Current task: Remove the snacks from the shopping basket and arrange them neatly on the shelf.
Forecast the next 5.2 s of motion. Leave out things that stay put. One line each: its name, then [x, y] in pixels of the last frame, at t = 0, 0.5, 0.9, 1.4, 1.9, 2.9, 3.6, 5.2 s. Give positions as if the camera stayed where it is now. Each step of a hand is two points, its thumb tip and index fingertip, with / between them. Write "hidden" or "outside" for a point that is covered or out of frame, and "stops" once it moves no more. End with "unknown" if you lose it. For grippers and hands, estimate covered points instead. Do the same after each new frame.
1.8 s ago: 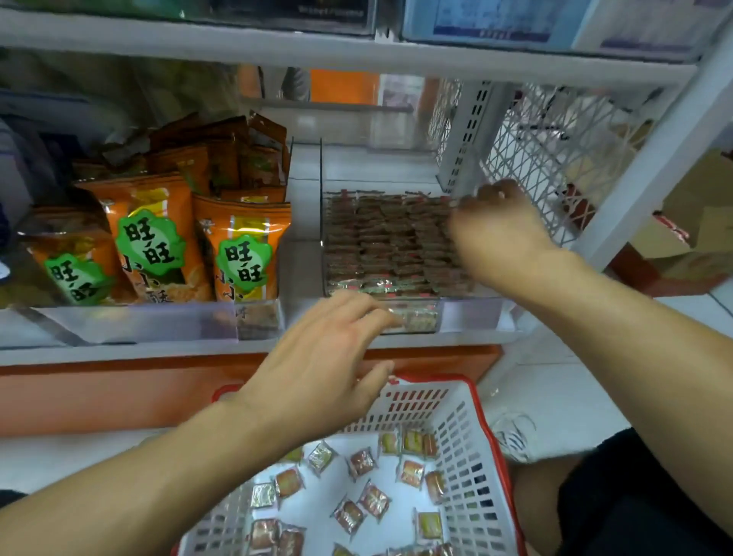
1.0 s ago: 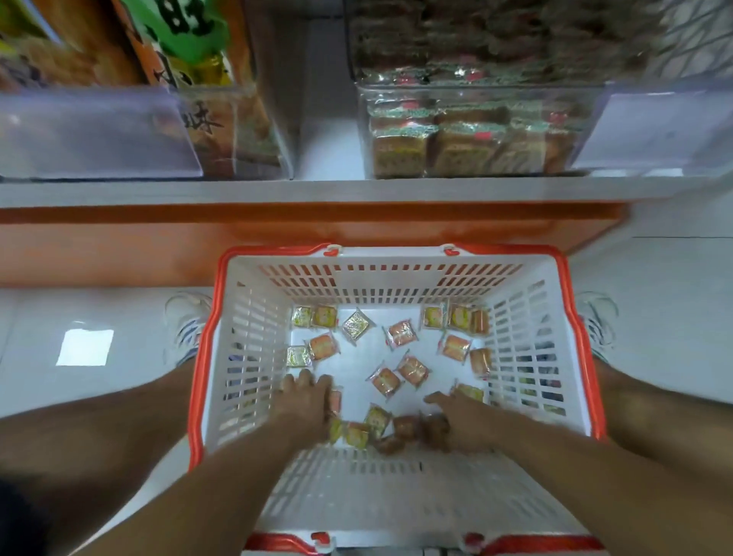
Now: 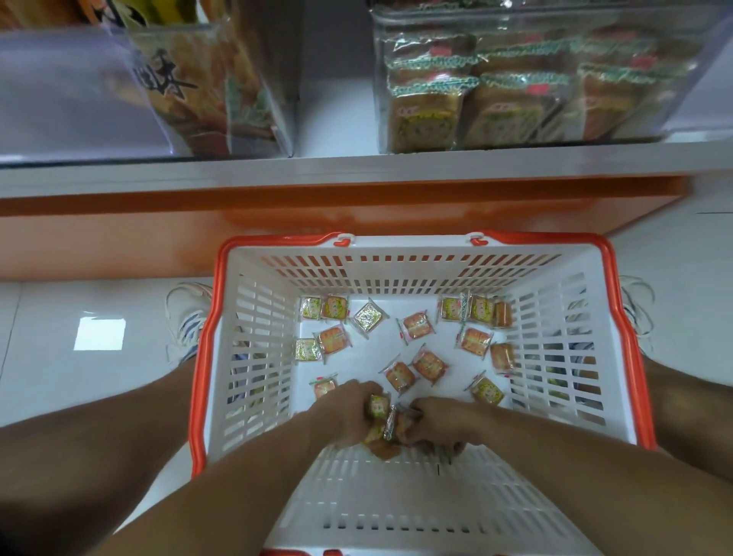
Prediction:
bunch of small wrapped snack cakes: [405, 424] [418, 395] [480, 311] hidden hidden hidden hidden hidden
bunch of small wrapped snack cakes: [372, 415] [326, 451] hidden hidden hidden hidden hidden hidden
left hand: [367, 419]/[383, 389] [349, 384]/[364, 352] [395, 302]/[435, 295] unknown
right hand: [401, 437]/[405, 426] [418, 404]/[423, 406] [464, 350]/[458, 308] unknown

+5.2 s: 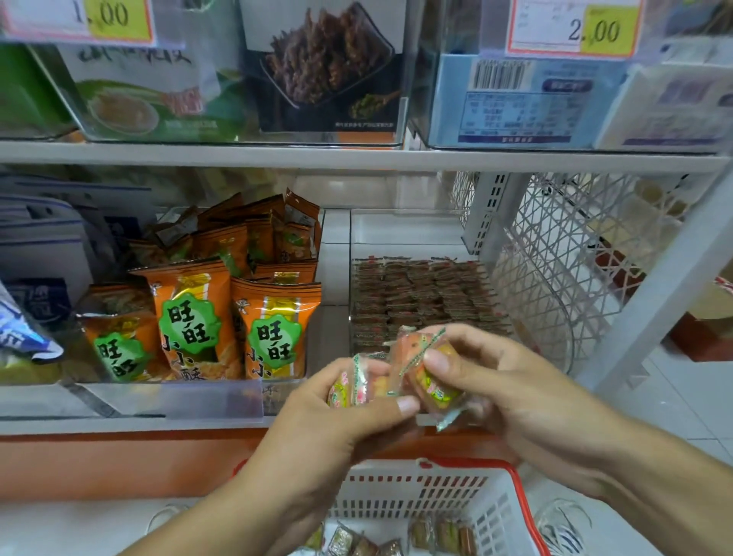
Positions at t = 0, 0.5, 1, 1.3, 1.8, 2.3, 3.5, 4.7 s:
bunch of small wrapped snack cakes: [428, 373] [401, 373] [434, 393] [436, 386] [420, 449] [409, 387] [509, 352] [510, 349]
bunch of small wrapped snack cakes: [360, 386] [374, 428] [360, 394] [371, 398] [358, 408] [348, 360] [360, 345] [369, 350]
left hand: [425, 428]/[404, 385] [370, 404]/[429, 391] [374, 428]/[390, 402] [392, 403]/[398, 388] [411, 439]/[399, 399] [366, 316]/[389, 337] [410, 334]/[393, 328] [412, 346]/[404, 336]
right hand: [417, 361]/[407, 344] [429, 391]/[404, 362] [479, 375]/[454, 336] [414, 433]/[420, 381] [416, 494]/[383, 388] [373, 441]/[387, 347] [513, 367]/[509, 344] [511, 343]/[505, 349]

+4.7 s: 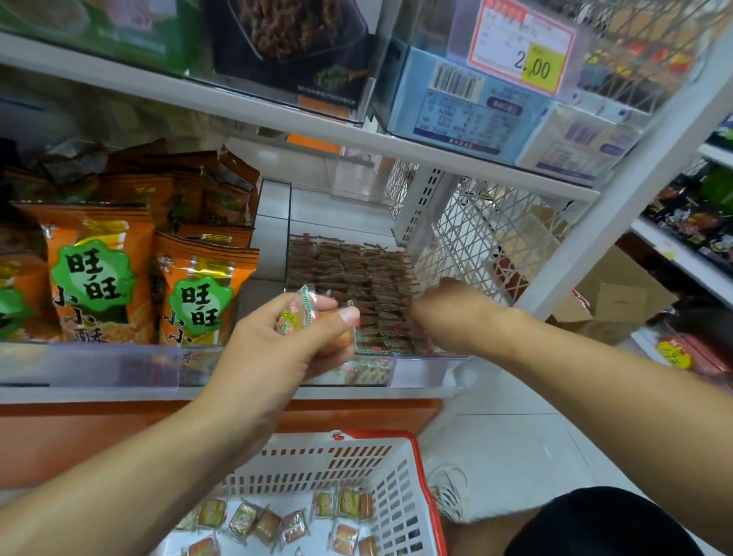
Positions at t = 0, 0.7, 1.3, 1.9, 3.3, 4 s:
bunch of small wrapped snack cakes: [307, 318] [331, 352] [308, 354] [315, 355] [312, 354] [310, 336]
left hand: [351, 315]/[340, 308] [308, 342]/[335, 304] [305, 339]/[336, 309] [294, 339]/[326, 312] [282, 326]/[312, 295] [273, 327]/[277, 310]
right hand: [427, 325]/[422, 330] [373, 357]/[374, 315] [339, 367]/[331, 347] [364, 358]/[364, 302] [334, 382]/[331, 338] [339, 362]/[336, 317]

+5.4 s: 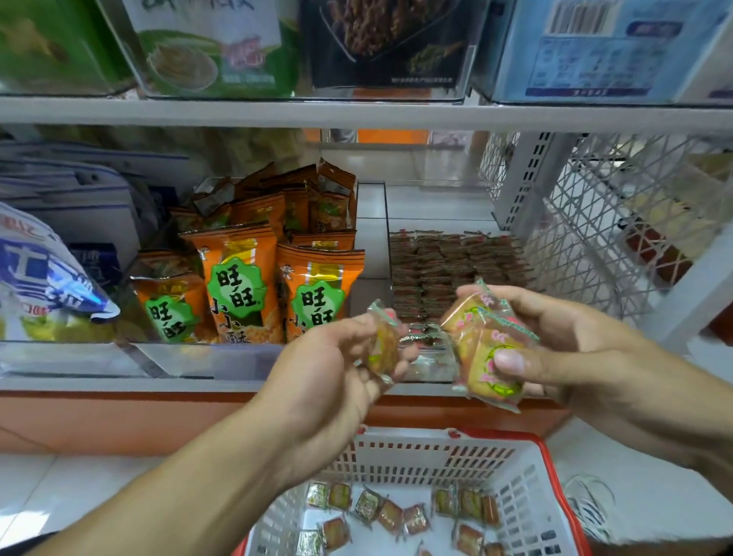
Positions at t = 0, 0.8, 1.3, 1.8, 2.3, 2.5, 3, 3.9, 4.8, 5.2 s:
bunch of small wrapped snack cakes: [475, 346] [437, 352] [426, 380] [437, 352] [412, 241] [403, 232] stops
left hand: [375, 326]/[402, 316] [399, 335]/[418, 319] [393, 298]/[465, 346] [396, 271]/[473, 327] [458, 327]/[414, 248] [457, 329]/[419, 245] [456, 336]/[426, 256] [453, 349]/[427, 267] outside/[346, 547] outside
right hand: [507, 371]/[461, 303] [443, 377]/[415, 321] [428, 423]/[399, 314] [436, 396]/[404, 296] [411, 247]/[419, 216] [394, 242]/[401, 214] [411, 229]/[416, 198] [417, 238]/[417, 221] [389, 487]/[381, 489] outside/[394, 543]

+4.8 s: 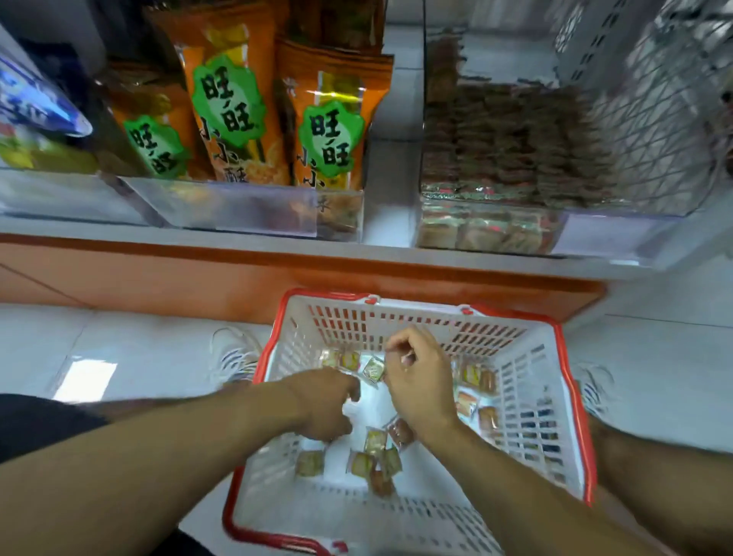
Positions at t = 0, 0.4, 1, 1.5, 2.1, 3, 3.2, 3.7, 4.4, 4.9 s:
bunch of small wrapped snack cakes: [400, 433] [394, 437] [386, 456] [385, 431] [559, 143] [582, 104] [565, 102] [530, 129] [521, 145] [518, 79]
bunch of small wrapped snack cakes: [376, 461] [376, 461] [373, 462] [361, 465] [427, 267] [447, 197] [456, 196] [434, 195] [429, 216] [416, 132]
left hand: [346, 424]/[353, 396] [357, 464]/[356, 423] [379, 485]/[370, 451] [382, 476]/[387, 472] [447, 267]/[487, 255] [482, 187]/[498, 182] [492, 192]/[492, 179] [470, 185]/[467, 183] [490, 191]/[473, 218] [478, 133]/[451, 104]
right hand: [397, 351]/[389, 351] [405, 461]/[396, 401] [387, 456]/[393, 441] [381, 448]/[365, 429] [474, 210]/[489, 143] [534, 179]/[514, 130] [548, 128]/[521, 113] [532, 127]/[482, 137] [509, 148]/[476, 157] [521, 120]/[473, 126]

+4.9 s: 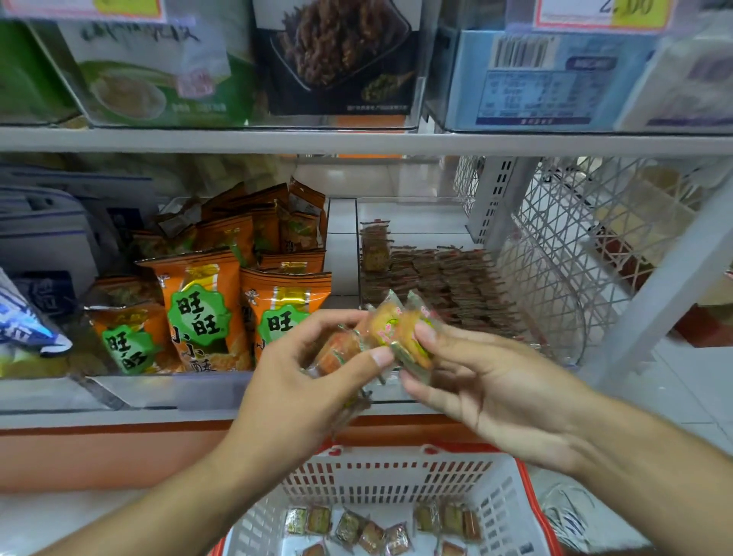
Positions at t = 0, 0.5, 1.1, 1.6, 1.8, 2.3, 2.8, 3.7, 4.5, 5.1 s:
bunch of small wrapped snack cakes: [407, 330] [432, 313] [421, 316] [408, 308] [406, 270] [385, 264] [383, 266] [378, 271] [373, 273] [373, 273]
bunch of small wrapped snack cakes: [344, 361] [340, 340] [340, 366] [346, 364] [374, 358] [384, 357] [384, 359] [381, 360] [365, 372] [366, 376]
left hand: [391, 353]/[373, 318] [382, 352]/[355, 298] [383, 360]/[382, 336] [362, 306]/[368, 303] [396, 304]/[353, 269] [399, 301]/[363, 276] [398, 298]/[366, 275] [397, 305]/[364, 277] [361, 294]/[393, 336] [331, 306]/[373, 330]
right hand: [421, 340]/[391, 334] [433, 304]/[389, 300] [417, 320]/[392, 294] [411, 318]/[383, 300] [388, 290]/[400, 256] [370, 278]/[381, 250] [388, 272]/[390, 249] [393, 275]/[387, 254] [365, 361]/[359, 330] [397, 391]/[368, 393]

